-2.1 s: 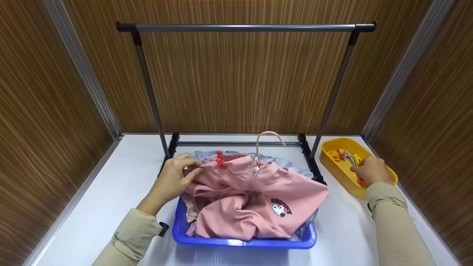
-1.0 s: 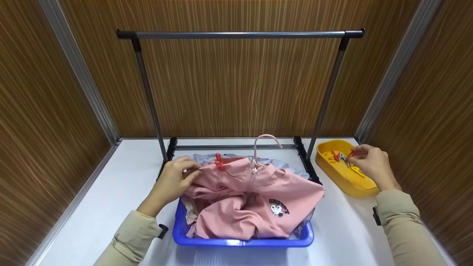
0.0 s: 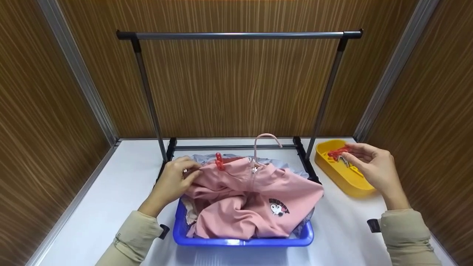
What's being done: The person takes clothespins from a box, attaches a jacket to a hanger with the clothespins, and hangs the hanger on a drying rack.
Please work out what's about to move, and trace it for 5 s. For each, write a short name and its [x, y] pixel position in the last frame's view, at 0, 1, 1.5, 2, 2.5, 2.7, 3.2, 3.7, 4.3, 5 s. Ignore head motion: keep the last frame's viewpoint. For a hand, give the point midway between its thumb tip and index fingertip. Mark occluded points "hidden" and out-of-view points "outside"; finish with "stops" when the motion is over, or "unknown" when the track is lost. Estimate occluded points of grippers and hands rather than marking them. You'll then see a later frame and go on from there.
red clothespin: [339, 152] [308, 165] [293, 169] [290, 171] [290, 171] stops
right hand: [347, 151] [318, 163] [304, 167] [300, 169] [299, 169] [299, 170] [298, 170] [297, 170] [295, 167] [295, 164]

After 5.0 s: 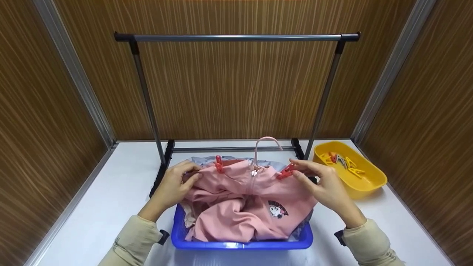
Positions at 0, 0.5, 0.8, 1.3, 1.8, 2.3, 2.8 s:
right hand: [295, 167] [297, 169] [299, 170] [302, 171] [303, 171] [305, 173] [302, 178]

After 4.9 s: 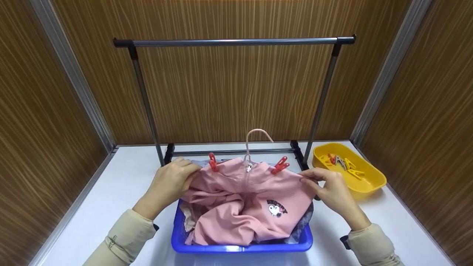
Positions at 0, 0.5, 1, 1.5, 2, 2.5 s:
pink jacket: [248, 201] [247, 198] [245, 194] [242, 192] [240, 189] [237, 184]
pink hanger: [248, 156] [245, 149] [238, 141] [231, 134] [227, 130] [219, 121]
red clothespin: [280, 166] [277, 160] [272, 151] [267, 143] [264, 138] [257, 127]
red clothespin: [213, 162] [211, 155] [205, 150] [199, 145] [196, 142] [189, 137]
left hand: [204, 170] [198, 163] [194, 158] [191, 156] [188, 154] [182, 150]
right hand: [304, 177] [303, 173] [305, 166] [307, 162] [306, 167] [303, 169]

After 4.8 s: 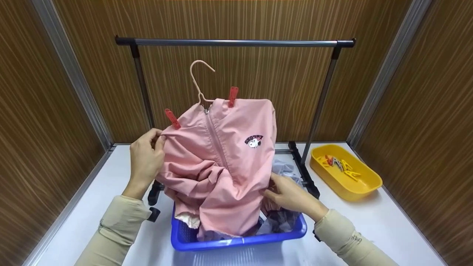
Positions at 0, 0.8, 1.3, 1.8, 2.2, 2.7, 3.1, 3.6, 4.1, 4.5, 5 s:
pink jacket: [220, 165] [219, 165] [217, 167] [216, 168] [216, 169] [216, 169] [216, 171] [214, 174] [214, 176] stops
right hand: [264, 184] [269, 188] [275, 186] [271, 189] [269, 193] [272, 195] [272, 195] [272, 194] [271, 194] [270, 199] [265, 201]

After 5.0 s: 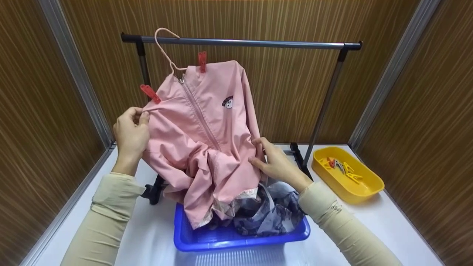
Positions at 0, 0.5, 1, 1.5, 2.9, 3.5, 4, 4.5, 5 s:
pink hanger: [172, 64] [159, 70] [156, 71] [151, 71] stops
red clothespin: [202, 61] [185, 70] [178, 72] [166, 71] stops
red clothespin: [151, 94] [97, 122] [80, 124] [61, 126] stops
left hand: [153, 110] [153, 110] [151, 118] [152, 139] [185, 185] [181, 176] [184, 177] [189, 182] [190, 182]
right hand: [255, 150] [246, 158] [235, 182] [244, 172] [246, 154] [246, 143] [246, 131] [248, 119] [247, 129]

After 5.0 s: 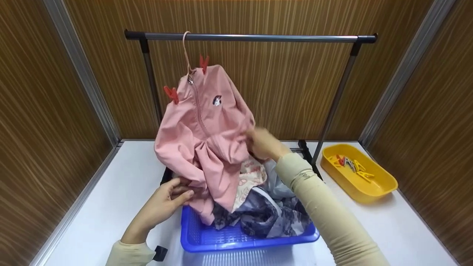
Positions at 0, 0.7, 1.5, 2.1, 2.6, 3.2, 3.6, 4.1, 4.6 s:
pink jacket: [205, 139] [206, 141] [206, 142] [207, 141] [205, 139] [190, 124] [190, 123] [193, 123] [193, 127]
left hand: [199, 185] [200, 188] [205, 187] [219, 195] [210, 177] [182, 142] [176, 146] [170, 154] [168, 166]
right hand: [251, 135] [264, 155] [276, 178] [289, 219] [294, 230] [299, 236] stops

